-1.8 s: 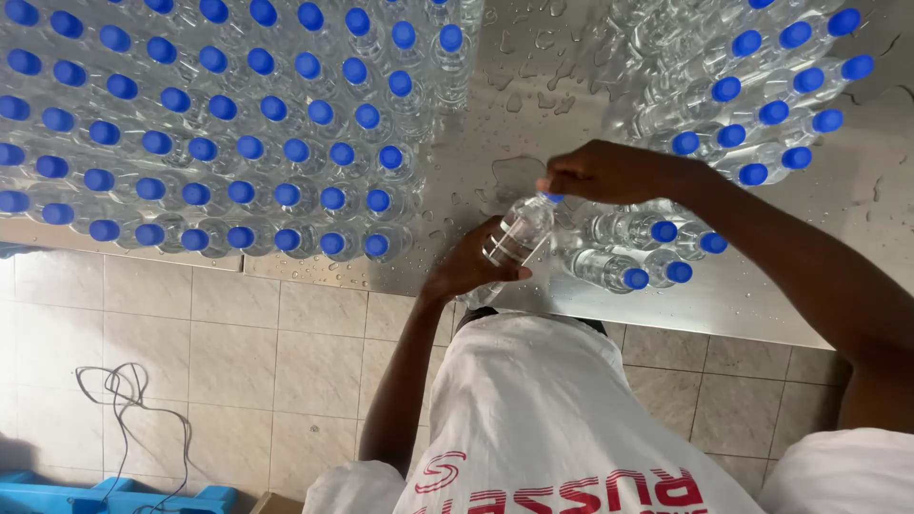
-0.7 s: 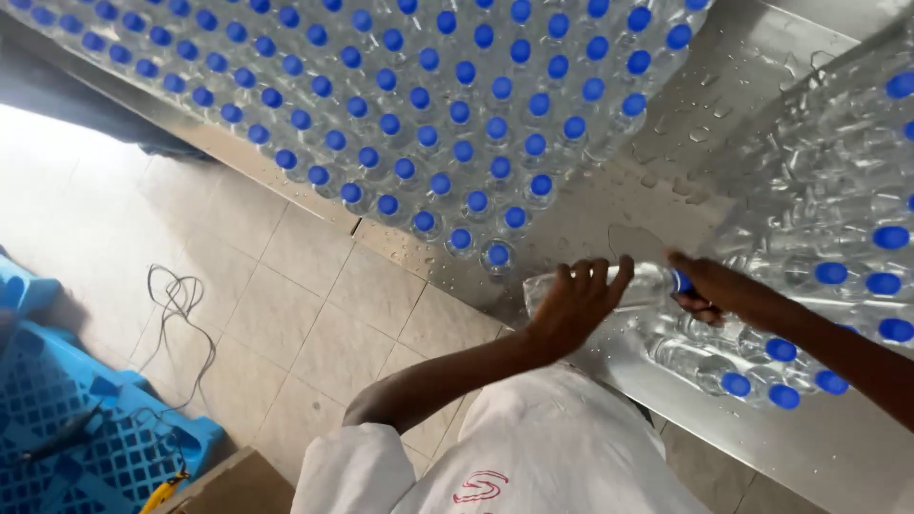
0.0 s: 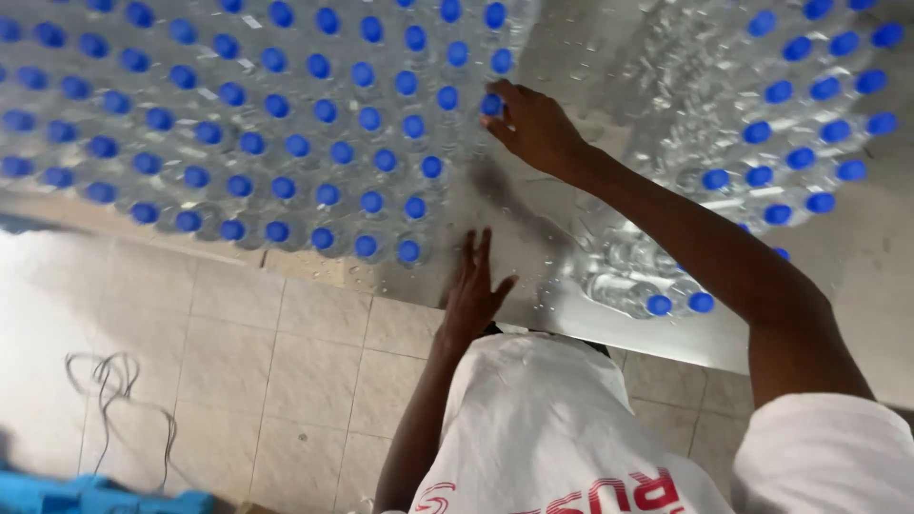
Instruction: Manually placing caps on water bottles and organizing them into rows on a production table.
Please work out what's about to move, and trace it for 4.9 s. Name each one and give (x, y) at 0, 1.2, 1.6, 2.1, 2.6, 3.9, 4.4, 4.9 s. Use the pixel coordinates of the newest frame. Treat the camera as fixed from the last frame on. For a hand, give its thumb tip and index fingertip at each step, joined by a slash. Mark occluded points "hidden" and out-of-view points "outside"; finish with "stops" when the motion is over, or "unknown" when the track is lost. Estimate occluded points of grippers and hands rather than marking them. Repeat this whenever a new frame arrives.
clear water bottle with blue cap: (674, 188) (501, 245) (511, 249) (546, 251) (537, 317) (453, 157) stops
clear water bottle with blue cap: (623, 293) (623, 293) (623, 293) (623, 293) (623, 293) (623, 293) (618, 297) (572, 266)
left hand: (517, 277)/(486, 228) (530, 265)/(490, 228) (539, 269)/(500, 232) (542, 283)/(534, 221) (531, 350)/(555, 323) (475, 194)/(467, 181) (493, 214)/(470, 188) (582, 311)/(563, 253)
right hand: (483, 122)/(485, 91) (562, 209)/(560, 168) (553, 211)/(541, 184) (572, 205)/(616, 237) (587, 295)/(595, 270) (603, 218)/(600, 198) (631, 320)/(633, 294) (594, 243)/(599, 220)

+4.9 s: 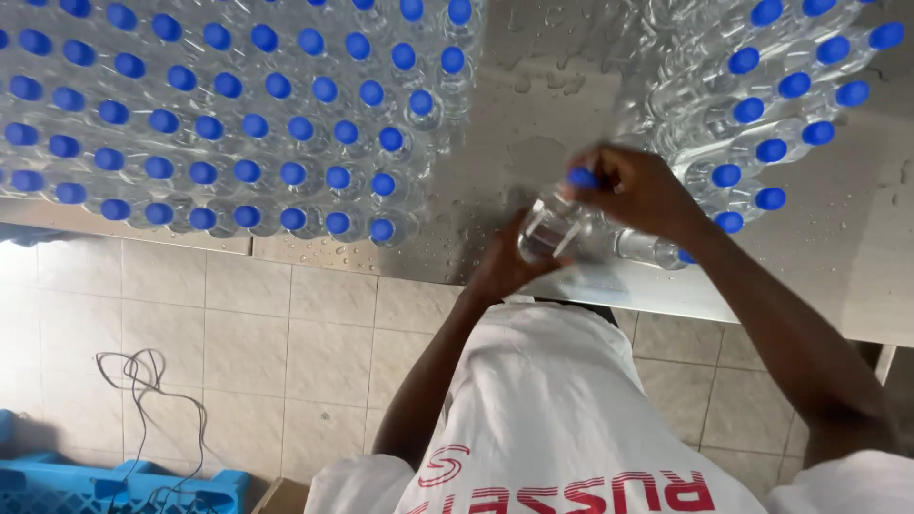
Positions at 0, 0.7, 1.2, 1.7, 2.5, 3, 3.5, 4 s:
clear water bottle with blue cap: (554, 223) (500, 203) (525, 229) (527, 262) (453, 179) (432, 156) stops
clear water bottle with blue cap: hidden hidden hidden hidden hidden hidden (629, 145) (512, 202)
left hand: (570, 268)/(547, 211) (524, 236)/(504, 201) (525, 274)/(516, 223) (530, 295)/(540, 268) (490, 198)/(453, 194) (453, 201)/(452, 190) (531, 203)/(530, 191) (527, 244)/(495, 187)
right hand: (569, 195)/(575, 171) (528, 157)/(507, 139) (572, 165)/(559, 165) (586, 195)/(616, 231) (450, 161)/(462, 141) (631, 145)/(649, 121) (670, 120)/(691, 119) (528, 155)/(527, 143)

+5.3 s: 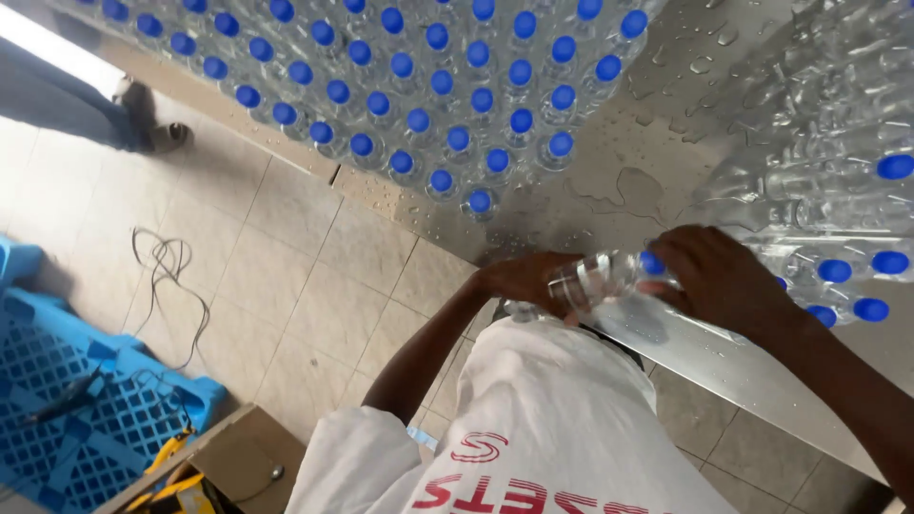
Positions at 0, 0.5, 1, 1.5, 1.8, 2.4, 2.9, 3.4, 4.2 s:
clear water bottle with blue cap: (586, 284) (554, 269) (532, 207) (532, 189) stops
clear water bottle with blue cap: (730, 270) (730, 270) (730, 270) (723, 265) (710, 267) (588, 223) (614, 242) (592, 293) (547, 267)
left hand: (573, 313)/(601, 268) (525, 287)/(568, 247) (528, 240)/(507, 224) (518, 229)/(511, 215) (602, 277)/(609, 246) (604, 252)/(580, 214) (610, 284)/(610, 225) (562, 320)/(611, 310) (528, 277)/(561, 251)
right hand: (644, 288)/(653, 251) (606, 261)/(613, 290) (525, 196)/(533, 178) (743, 280)/(775, 269) (703, 273)/(729, 265) (655, 206)/(658, 179) (659, 217)/(667, 226) (666, 321)/(686, 279) (598, 257)/(610, 290)

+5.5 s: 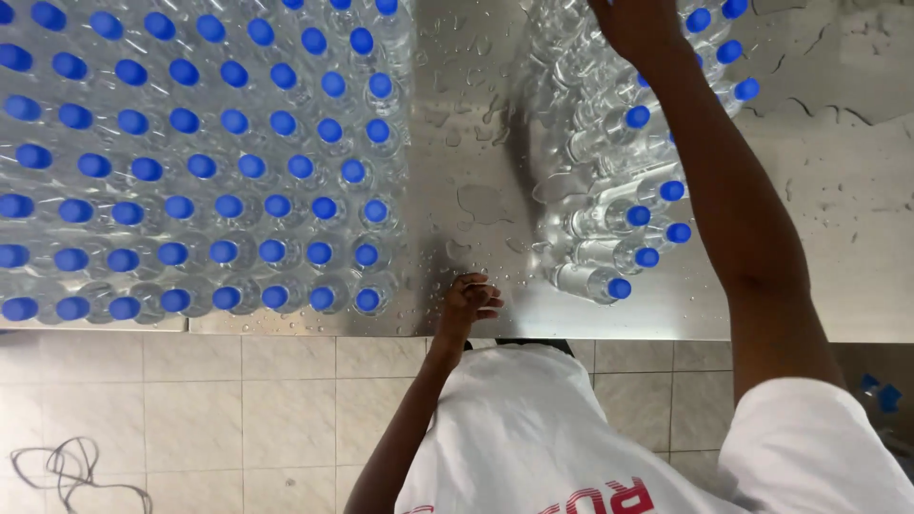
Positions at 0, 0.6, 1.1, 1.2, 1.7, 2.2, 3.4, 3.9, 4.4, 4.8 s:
clear water bottle with blue cap: hidden (492, 236) (483, 240) (484, 233) (519, 253) (515, 319) outside outside outside outside
left hand: (488, 290)/(486, 281) (518, 277)/(467, 204) (504, 250)/(478, 224) (506, 251)/(478, 217) (524, 297)/(506, 234) (503, 360)/(541, 303) (476, 267)/(438, 229) (485, 264)/(459, 233) (487, 285)/(471, 249) (497, 278)/(490, 232)

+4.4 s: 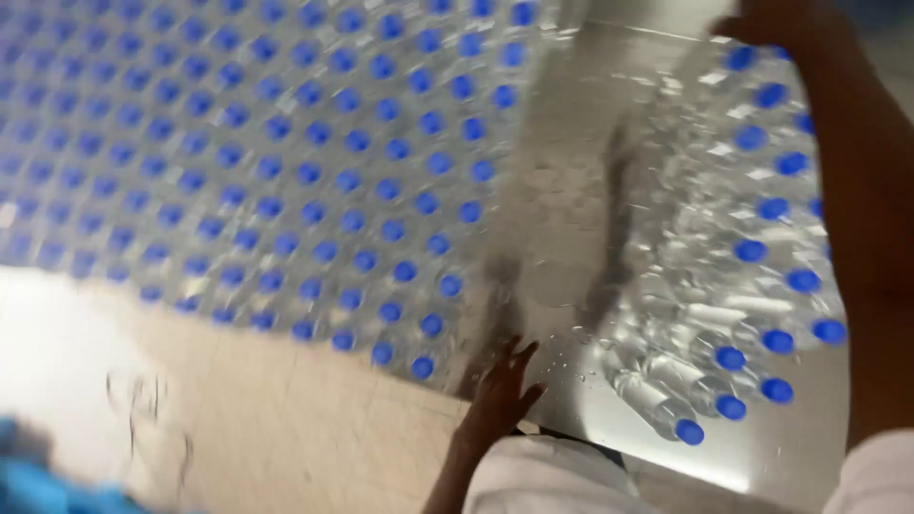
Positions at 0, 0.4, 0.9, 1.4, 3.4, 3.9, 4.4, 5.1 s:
clear water bottle with blue cap: hidden (612, 124) (508, 384) (504, 384) (587, 270) (569, 142) (554, 36) (554, 36)
left hand: (542, 387)/(534, 344) (554, 401)/(558, 346) (556, 396)/(573, 324) (550, 388)/(549, 318) (581, 306)/(558, 237) (585, 354)/(543, 295) (580, 354)/(552, 296) (578, 383)/(549, 284)

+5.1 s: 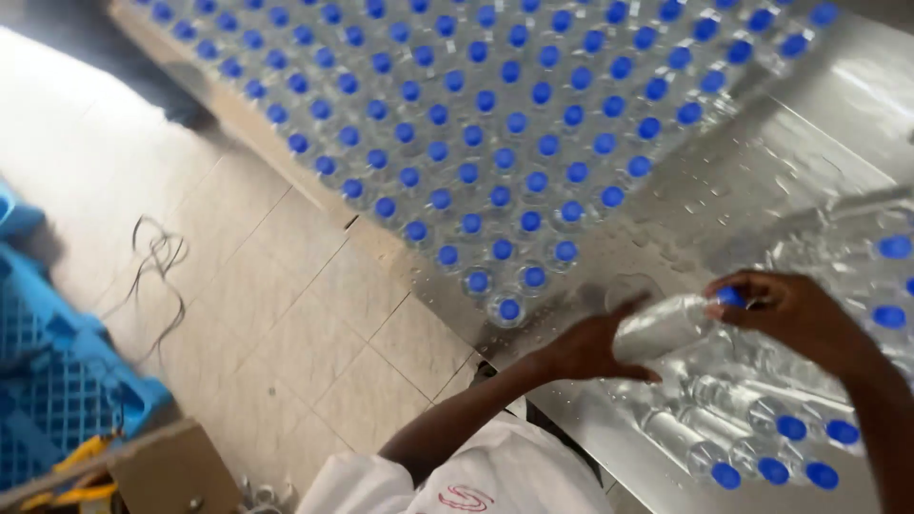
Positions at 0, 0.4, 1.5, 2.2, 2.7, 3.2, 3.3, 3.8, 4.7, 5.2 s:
clear water bottle with blue cap: (671, 326) (637, 360) (679, 337) (746, 119) (727, 131) (727, 131) (727, 131) (727, 131) (727, 131) hidden
clear water bottle with blue cap: hidden hidden hidden hidden (847, 241) (709, 273) (680, 315) (628, 339) (619, 404) (650, 366)
left hand: (653, 383)/(649, 292) (609, 402)/(623, 352) (651, 365)/(674, 310) (608, 382)/(606, 327) (613, 385)/(618, 336) (651, 372)/(640, 289) (665, 378)/(650, 276) (627, 368)/(637, 345) (575, 411)/(622, 423) (613, 382)/(662, 338)
right hand: (713, 314)/(709, 297) (696, 344)/(703, 349) (744, 327)/(733, 332) (744, 92)/(765, 91) (888, 218)/outside (740, 260)/(751, 243) (725, 295)/(724, 272) (718, 321)/(713, 297) (687, 434)/(690, 383) (710, 363)/(714, 382)

